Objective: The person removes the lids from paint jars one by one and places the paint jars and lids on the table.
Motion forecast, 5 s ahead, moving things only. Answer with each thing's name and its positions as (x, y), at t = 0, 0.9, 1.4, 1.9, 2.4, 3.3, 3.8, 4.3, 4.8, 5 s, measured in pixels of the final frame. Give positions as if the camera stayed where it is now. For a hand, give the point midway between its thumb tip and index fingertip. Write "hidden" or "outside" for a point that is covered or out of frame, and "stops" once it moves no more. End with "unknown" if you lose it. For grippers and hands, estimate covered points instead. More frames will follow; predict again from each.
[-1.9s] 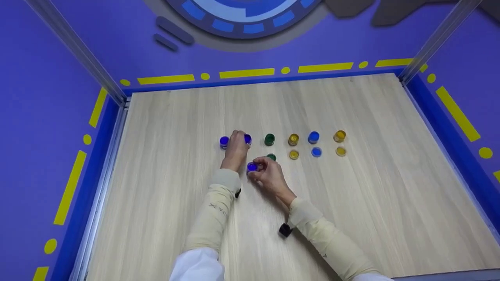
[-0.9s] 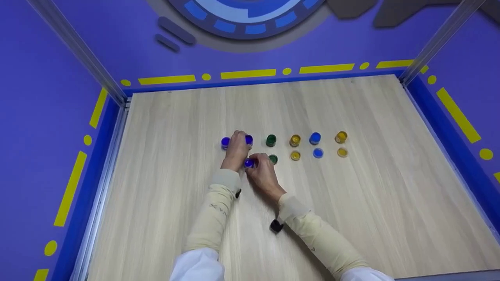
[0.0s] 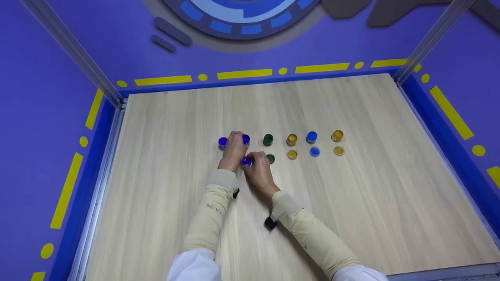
purple paint jar: (223, 144) (223, 144) (223, 144) (223, 144) (223, 144) (220, 151) (219, 160) (221, 172) (225, 179) (227, 183)
purple jar lid: (223, 141) (223, 141) (223, 141) (223, 141) (223, 141) (220, 148) (219, 158) (221, 169) (225, 178) (227, 181)
left hand: (248, 144) (239, 138) (223, 138) (226, 146) (228, 147) (224, 154) (224, 163) (225, 175) (229, 183) (230, 186)

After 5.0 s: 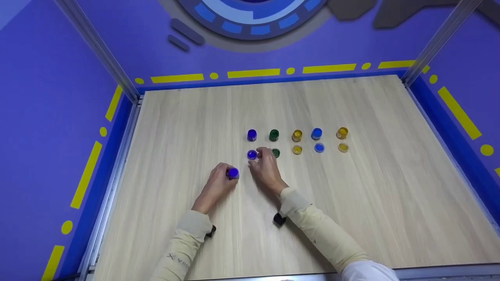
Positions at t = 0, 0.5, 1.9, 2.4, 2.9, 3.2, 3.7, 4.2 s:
purple paint jar: (233, 174) (244, 182) (262, 187) stops
purple jar lid: (233, 173) (244, 181) (264, 186) stops
left hand: (236, 178) (248, 185) (267, 190) stops
right hand: (256, 159) (255, 174) (262, 190) (261, 190) (262, 192) (264, 185) (266, 187) (263, 190)

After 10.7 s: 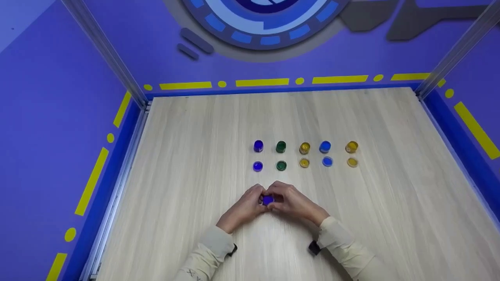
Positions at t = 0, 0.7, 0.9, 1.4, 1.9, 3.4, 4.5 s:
purple paint jar: (266, 201) (267, 201) (267, 201) (267, 200) (267, 201) (258, 199) (234, 178)
left hand: (272, 205) (273, 205) (272, 205) (272, 205) (271, 205) (263, 202) (238, 181)

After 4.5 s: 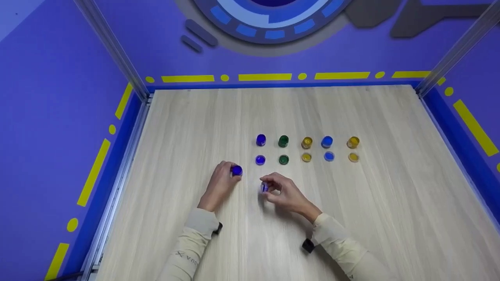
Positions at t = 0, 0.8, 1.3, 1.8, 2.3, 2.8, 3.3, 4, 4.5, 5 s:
purple paint jar: (237, 171) (234, 156) (234, 151) (234, 146) (234, 143) stops
purple jar lid: (264, 187) (256, 186) (252, 180) (243, 173) (237, 165) (235, 163) stops
left hand: (241, 174) (239, 159) (239, 155) (238, 151) (238, 148) (237, 146) (237, 146) (237, 146) (235, 146) (226, 146)
right hand: (265, 190) (257, 189) (254, 184) (246, 177) (240, 168) (238, 165) stops

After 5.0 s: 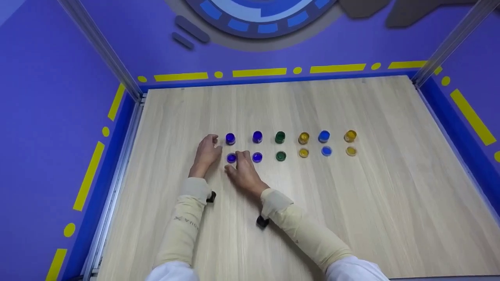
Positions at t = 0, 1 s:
left hand: (222, 144) (233, 159)
right hand: (235, 162) (257, 167)

